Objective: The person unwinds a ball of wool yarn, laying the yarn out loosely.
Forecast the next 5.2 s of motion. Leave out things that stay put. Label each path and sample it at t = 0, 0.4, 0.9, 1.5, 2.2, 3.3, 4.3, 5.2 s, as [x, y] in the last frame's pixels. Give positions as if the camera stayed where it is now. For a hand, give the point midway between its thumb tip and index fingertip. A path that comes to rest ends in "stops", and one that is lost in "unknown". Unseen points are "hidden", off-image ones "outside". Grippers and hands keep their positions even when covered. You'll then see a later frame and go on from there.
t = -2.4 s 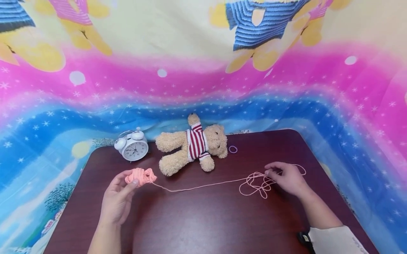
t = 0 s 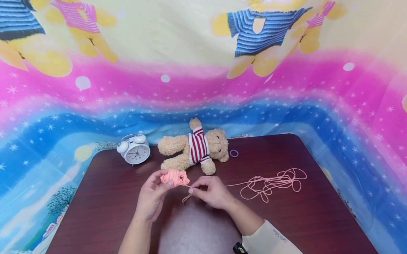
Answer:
ball of pink wool yarn: [175, 178] [171, 178] [166, 177] [160, 177] [153, 177] [142, 179] [132, 179] [128, 179]
left hand: [167, 177] [164, 177] [159, 177] [153, 176] [146, 177] [136, 177] [124, 177] [120, 176]
right hand: [186, 190] [195, 184] [205, 180] [220, 174] [241, 170] [280, 166] [303, 169] [297, 176]

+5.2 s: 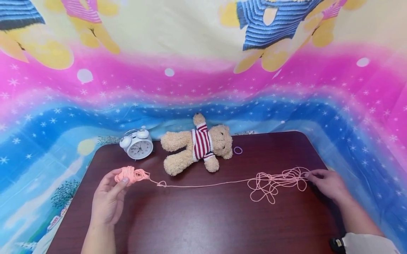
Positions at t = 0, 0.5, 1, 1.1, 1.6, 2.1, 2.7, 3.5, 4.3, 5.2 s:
ball of pink wool yarn: [130, 175] [137, 174] [143, 171] [145, 171] [154, 168] [167, 167] [172, 166] [159, 166] [145, 168] [128, 170]
left hand: [123, 173] [129, 172] [136, 169] [137, 169] [148, 167] [159, 165] [164, 164] [151, 164] [138, 166] [120, 168]
right hand: [302, 175] [288, 171] [262, 171] [255, 172] [224, 177] [197, 182] [182, 186] [195, 188] [221, 182] [249, 180]

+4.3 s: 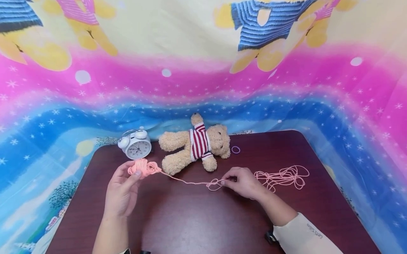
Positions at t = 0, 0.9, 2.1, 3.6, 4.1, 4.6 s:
ball of pink wool yarn: [143, 168] [126, 169] [121, 170] [118, 171] [122, 170] [127, 169]
left hand: [136, 166] [118, 168] [114, 169] [114, 169] [117, 167] [121, 166]
right hand: [219, 181] [246, 179] [295, 172] [302, 174] [293, 175] [267, 171]

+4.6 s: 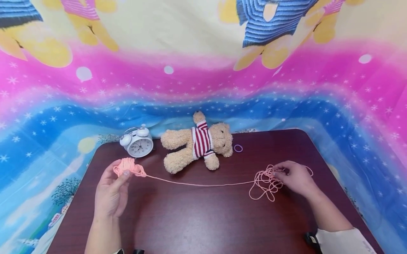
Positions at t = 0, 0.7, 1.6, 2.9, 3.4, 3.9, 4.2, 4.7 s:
ball of pink wool yarn: [128, 167] [133, 168] [146, 171] [166, 173] [160, 174] [155, 175] [153, 174] [149, 172]
left hand: [123, 165] [129, 167] [141, 169] [161, 172] [155, 169] [152, 170] [149, 169] [144, 167]
right hand: [270, 171] [240, 173] [203, 183] [172, 192] [185, 182] [204, 170] [213, 169] [224, 171]

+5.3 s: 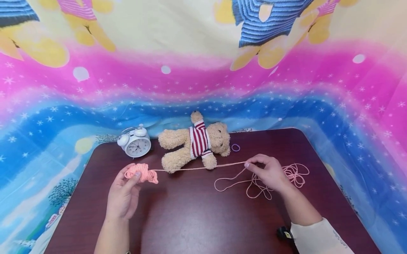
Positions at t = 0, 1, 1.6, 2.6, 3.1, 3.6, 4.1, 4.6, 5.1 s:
ball of pink wool yarn: [141, 173] [129, 173] [119, 174] [108, 176] [117, 175] [125, 172] [137, 169] [159, 168] [171, 168]
left hand: [135, 168] [122, 168] [111, 169] [101, 172] [111, 170] [120, 167] [132, 164] [153, 162] [166, 163]
right hand: [242, 164] [281, 165] [306, 166] [321, 167] [286, 169] [265, 168] [232, 170] [202, 177] [185, 183]

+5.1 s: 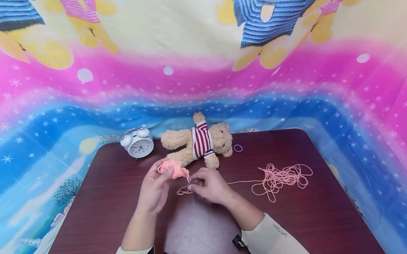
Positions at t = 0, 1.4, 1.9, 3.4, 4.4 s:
ball of pink wool yarn: [173, 169] [161, 167] [151, 169] [136, 171] [135, 178]
left hand: [168, 163] [155, 163] [147, 164] [132, 167] [128, 168]
right hand: [187, 183] [212, 171] [231, 165] [295, 160] [313, 162]

